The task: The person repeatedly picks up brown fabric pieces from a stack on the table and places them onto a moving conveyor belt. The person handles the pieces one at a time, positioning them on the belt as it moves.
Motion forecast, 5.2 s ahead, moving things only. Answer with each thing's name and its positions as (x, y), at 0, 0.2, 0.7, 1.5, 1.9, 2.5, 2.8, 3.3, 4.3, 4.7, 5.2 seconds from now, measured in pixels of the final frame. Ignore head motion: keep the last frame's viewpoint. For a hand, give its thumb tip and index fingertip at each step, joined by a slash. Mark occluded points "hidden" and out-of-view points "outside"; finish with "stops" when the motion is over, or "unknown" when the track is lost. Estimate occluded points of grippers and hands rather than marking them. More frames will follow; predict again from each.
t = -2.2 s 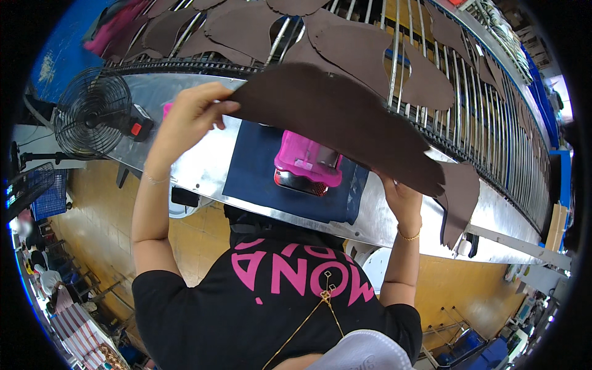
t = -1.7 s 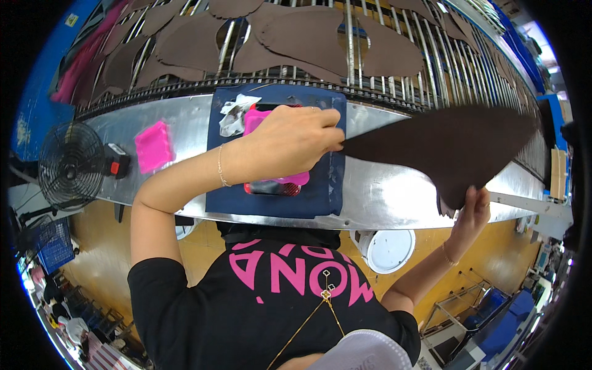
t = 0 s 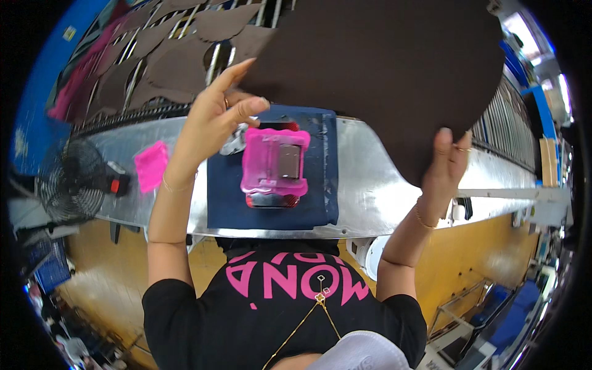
brown fabric piece: (388, 69) (260, 74) (283, 129) (421, 149) (384, 46) (349, 45) stops
brown fabric piece: hidden (438, 162) (438, 162) (438, 162) (438, 162) (438, 162) (434, 160) (455, 103) (317, 142) (420, 182) (352, 35)
left hand: (253, 95)/(253, 75) (144, 120)/(148, 118) (190, 147)/(192, 143) (404, 83)/(401, 78) (326, 1)/outside (167, 61)/(161, 39) (203, 59)/(200, 34) (283, 91)/(284, 47) (217, 143)/(219, 140) (323, 152)/(322, 149) outside
right hand: (446, 129)/(449, 111) (309, 139)/(315, 109) (341, 167)/(335, 154) (468, 186)/(468, 185) (403, 85)/(405, 84) (432, 128)/(435, 132) (439, 191)/(453, 198) (481, 158)/(481, 153) (356, 176)/(354, 169) (436, 213)/(440, 204) (381, 73)/(382, 73)

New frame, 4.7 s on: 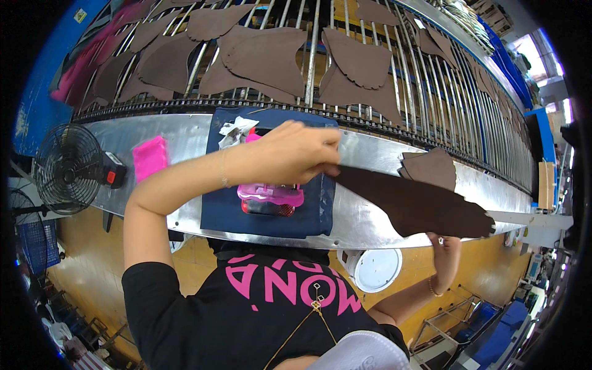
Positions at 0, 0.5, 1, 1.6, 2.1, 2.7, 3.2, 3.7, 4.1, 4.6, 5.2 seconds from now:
brown fabric piece: (416, 203) (363, 46) (314, 22) (300, 24) stops
brown fabric piece: (431, 168) (431, 168) (431, 168) (436, 176) (435, 178) (334, 64) (241, 123) (420, 192) (426, 153) (367, 69) (351, 68)
brown fabric piece: hidden hidden hidden hidden hidden (426, 191) (426, 191) (426, 191) (434, 180) (437, 176) (473, 157)
left hand: (323, 167)/(323, 164) outside (170, 51)/(167, 19) (218, 77)/(218, 43) (252, 109)/(261, 67) (198, 87)/(206, 76) (163, 144)/(163, 138) (311, 180)/(315, 170) (412, 106)/(408, 91) (334, 66)/(328, 57) (343, 74)/(332, 63)
right hand: (429, 233)/(434, 225) (388, 91)/(388, 91) (326, 37)/(327, 42) (431, 207)/(441, 216) (437, 211)/(447, 214) (368, 146)/(372, 142) (316, 172)/(312, 163) (435, 218)/(437, 212) (474, 188)/(471, 184) (428, 211)/(444, 216) (475, 206)/(476, 204)

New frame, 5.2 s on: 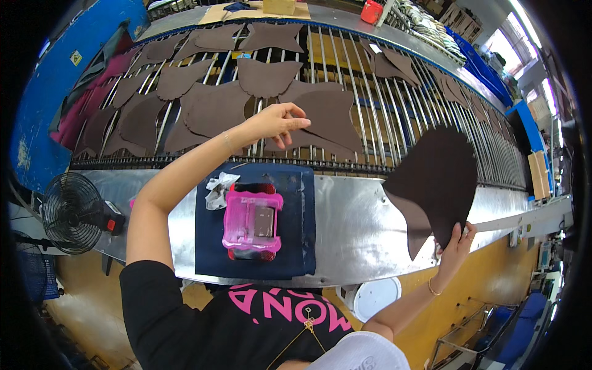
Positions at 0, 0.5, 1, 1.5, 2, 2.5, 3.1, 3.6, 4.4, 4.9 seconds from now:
brown fabric piece: (437, 180) (248, 120) (269, 197) (396, 185) (394, 124) (383, 128) stops
brown fabric piece: (412, 220) (412, 220) (412, 220) (412, 220) (412, 220) (417, 203) (390, 168) (222, 137) (313, 238) (381, 253)
left hand: (307, 123)/(299, 112) (137, 146)/(141, 139) (200, 197)/(199, 195) (299, 192)/(301, 180) (218, 167)/(223, 156) (221, 167)/(228, 159) (253, 163)/(254, 135) (129, 181)/(131, 175) (238, 211)/(237, 202) (357, 165)/(355, 153)
right hand: (457, 223)/(459, 221) (279, 200)/(285, 195) (323, 227)/(323, 221) (408, 234)/(411, 225) (390, 141)/(391, 140) (420, 225)/(439, 233) (437, 189)/(440, 174) (265, 206)/(268, 199) (352, 245)/(354, 242) (441, 233)/(440, 232)

